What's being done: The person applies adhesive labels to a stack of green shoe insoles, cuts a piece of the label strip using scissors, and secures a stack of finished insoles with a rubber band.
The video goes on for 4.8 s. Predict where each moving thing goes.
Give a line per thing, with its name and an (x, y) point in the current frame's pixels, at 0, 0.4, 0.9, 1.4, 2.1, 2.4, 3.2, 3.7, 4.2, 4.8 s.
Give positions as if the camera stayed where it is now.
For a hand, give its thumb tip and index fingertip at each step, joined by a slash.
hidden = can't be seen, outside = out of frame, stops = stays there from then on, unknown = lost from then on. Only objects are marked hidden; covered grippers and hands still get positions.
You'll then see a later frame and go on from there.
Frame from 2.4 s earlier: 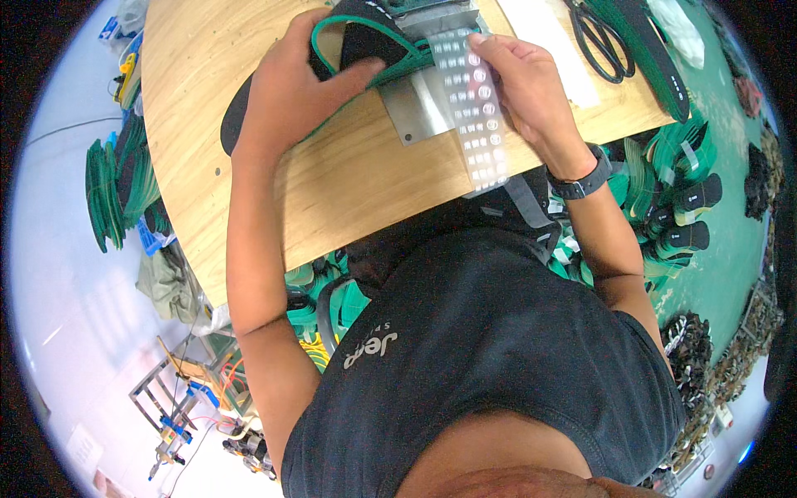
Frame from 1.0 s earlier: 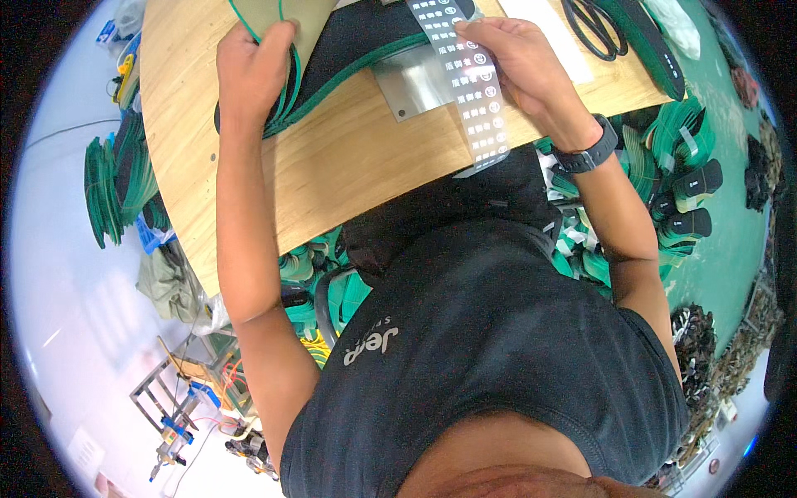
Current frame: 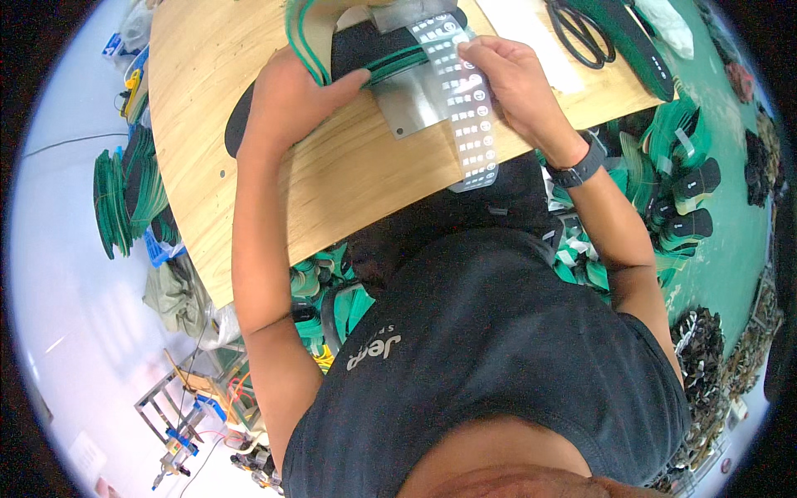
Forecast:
stack of green and black insoles: (331, 60) (319, 70) (316, 75) (338, 65) (315, 71) (313, 75) (322, 78) (338, 64) (311, 74) (314, 84)
left hand: (354, 74)/(337, 48) (280, 47)/(284, 50) (288, 49)/(292, 54) (374, 82)/(351, 48) (285, 49)/(289, 54) (285, 52)/(288, 51) (300, 51)/(295, 55) (365, 78)/(338, 57) (285, 50)/(285, 52) (287, 52)/(285, 54)
right hand: (467, 42)/(461, 62) (449, 49)/(449, 68) (451, 51)/(451, 70) (456, 51)/(454, 74) (462, 44)/(456, 59) (445, 50)/(449, 66) (449, 58)/(453, 74) (450, 48)/(452, 69) (460, 34)/(453, 50) (449, 51)/(447, 64)

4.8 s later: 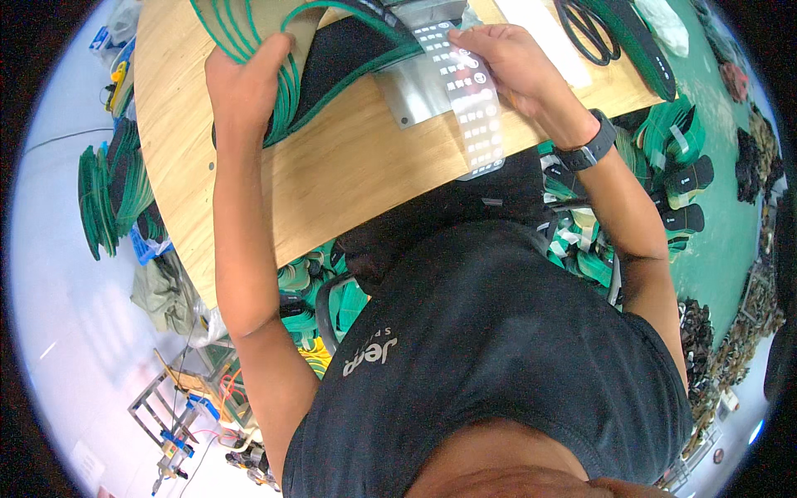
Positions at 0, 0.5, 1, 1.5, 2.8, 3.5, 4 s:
stack of green and black insoles: (309, 67) (328, 48) (296, 60) (304, 62) (323, 54) (291, 71) (307, 63)
clear strip of white labels: (471, 97) (470, 96) (461, 85) (466, 89) (482, 94) (461, 92) (459, 105)
left hand: (282, 33)/(279, 36) (357, 58)/(328, 40) (277, 33)/(269, 30) (280, 36)/(272, 33) (352, 72)/(306, 4) (273, 45)/(270, 33) (297, 54)/(280, 20)
right hand: (452, 36)/(449, 49) (459, 39)/(454, 50) (450, 32)/(448, 50) (446, 30)/(451, 51) (484, 33)/(474, 40) (446, 37)/(455, 59) (444, 32)/(454, 67)

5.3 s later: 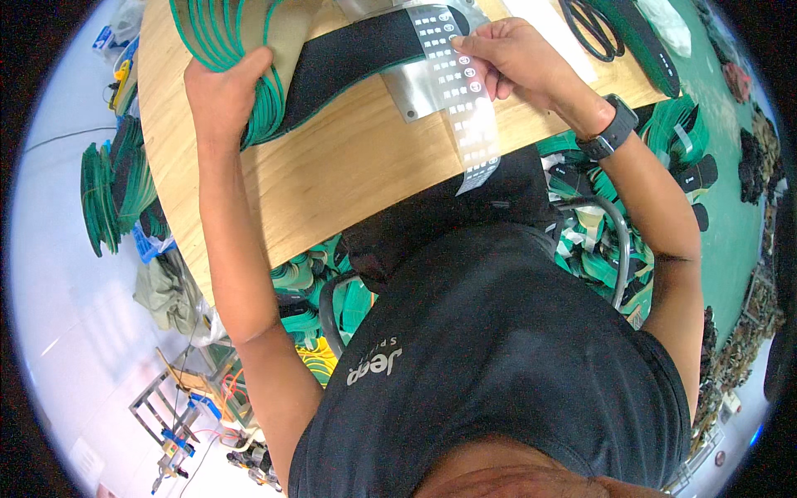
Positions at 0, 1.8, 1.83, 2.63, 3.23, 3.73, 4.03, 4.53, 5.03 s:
stack of green and black insoles: (286, 68) (323, 48) (326, 49) (324, 49) (282, 71) (275, 72) (249, 85) (290, 79) (324, 64)
clear strip of white labels: (463, 95) (466, 99) (465, 100) (466, 117) (460, 94) (462, 94) (462, 96) (460, 99) (468, 97)
left hand: (263, 48)/(255, 45) (323, 62)/(295, 21) (324, 63)/(297, 20) (329, 67)/(303, 19) (274, 62)/(259, 53) (257, 62)/(242, 54) (219, 58)/(205, 50) (288, 56)/(269, 48) (288, 35)/(251, 23)
right hand: (453, 41)/(469, 67) (459, 44)/(473, 71) (458, 44)/(473, 71) (514, 24)/(508, 46) (451, 38)/(465, 64) (459, 39)/(469, 66) (457, 40)/(469, 68) (456, 41)/(468, 69) (464, 41)/(471, 69)

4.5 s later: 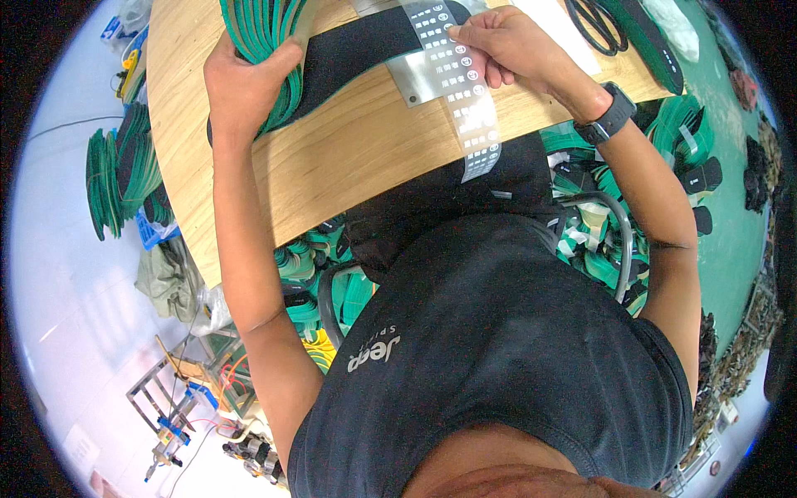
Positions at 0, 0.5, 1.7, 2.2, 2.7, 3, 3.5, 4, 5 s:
stack of green and black insoles: (296, 62) (325, 45) stops
clear strip of white labels: (463, 87) (471, 84) (414, 138) (424, 150) (436, 164) (437, 169) (429, 169) (460, 176) (448, 147)
black scissors: (594, 19) (594, 19) (582, 132) (512, 157) (510, 163) (510, 169) (553, 181) (615, 44) (607, 25)
left hand: (295, 40)/(277, 33) (296, 18)/(261, 6) (418, 88)/(420, 83) (438, 97)/(439, 97) (450, 107)/(452, 108) (451, 116)/(453, 116) (436, 130)/(433, 124) (464, 146)/(468, 151) (428, 124)/(438, 120)
right hand: (460, 30)/(471, 58) (468, 30)/(475, 57) (609, 202)/(563, 129) (537, 253)/(516, 150) (526, 246)/(515, 148) (523, 244)/(515, 153) (553, 223)/(561, 167) (629, 46)/(639, 16) (533, 215)/(533, 140)

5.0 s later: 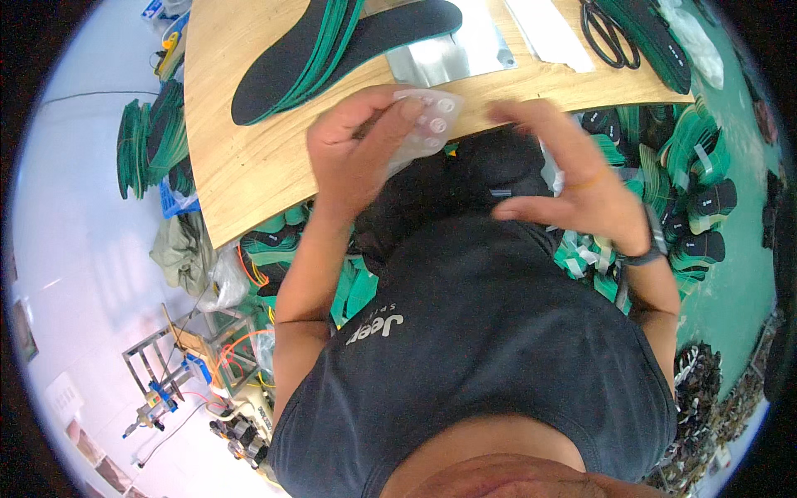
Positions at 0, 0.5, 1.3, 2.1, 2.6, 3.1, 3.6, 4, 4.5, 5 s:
stack of green and black insoles: (319, 45) (319, 45) (331, 30) (330, 29) (331, 28) (333, 33) (325, 41) (308, 76) (242, 64) (258, 63)
clear strip of white labels: (421, 124) (447, 87) (455, 83) (457, 82) (458, 82) (461, 88) (510, 62) hidden hidden hidden
left hand: (402, 103)/(414, 101) (339, 43)/outside (351, 32)/outside (352, 33)/outside (353, 32)/outside (358, 39)/outside (343, 56)/(318, 7) (295, 95)/(288, 67) (247, 97)/(219, 55) (224, 119)/(207, 83)
right hand: (508, 198)/(504, 122) (473, 92)/(470, 105) (456, 40)/(466, 59) (457, 41)/(471, 62) (457, 41)/(473, 61) (458, 41)/(471, 62) (502, 8)/(499, 19) outside (631, 21)/(638, 31) (649, 15)/(660, 11)

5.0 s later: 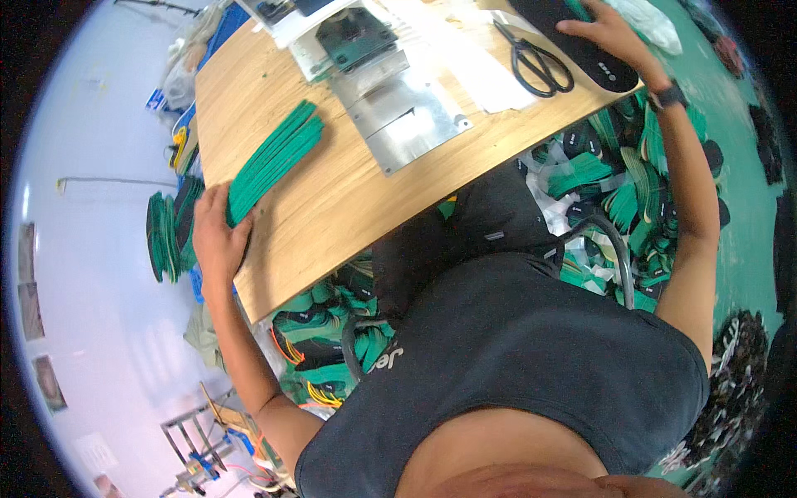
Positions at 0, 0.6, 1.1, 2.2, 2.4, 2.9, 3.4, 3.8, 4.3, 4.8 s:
stack of green and black insoles: (264, 168) (264, 248) (273, 214) (255, 211) (265, 211) (266, 408) (283, 370) (283, 341) (382, 173) (469, 130)
stack of green and black insoles: (573, 32) (241, 217) (289, 234) (278, 229) (287, 228) (337, 430) (352, 401) (349, 371) (398, 243) (439, 185)
orange rubber band: hidden hidden hidden hidden hidden (311, 322) (338, 286) (348, 239) (407, 205) (487, 162)
left hand: (246, 217)/(226, 188) (231, 241)/(222, 229) (191, 292)/(177, 262) (273, 256)/(198, 245) (270, 269)/(210, 242) (291, 288)/(297, 274) (348, 234)/(351, 231) (334, 176)/(338, 171) (239, 199)/(242, 190) (455, 243)/(453, 224)
right hand: (563, 23)/(574, 10) (254, 193)/(230, 171) (299, 217)/(254, 189) (276, 235)/(215, 201) (291, 234)/(234, 210) (359, 404)/(288, 356) (389, 400)/(306, 343) (381, 372)/(304, 305) (451, 238)/(405, 130) (449, 148)/(474, 59)

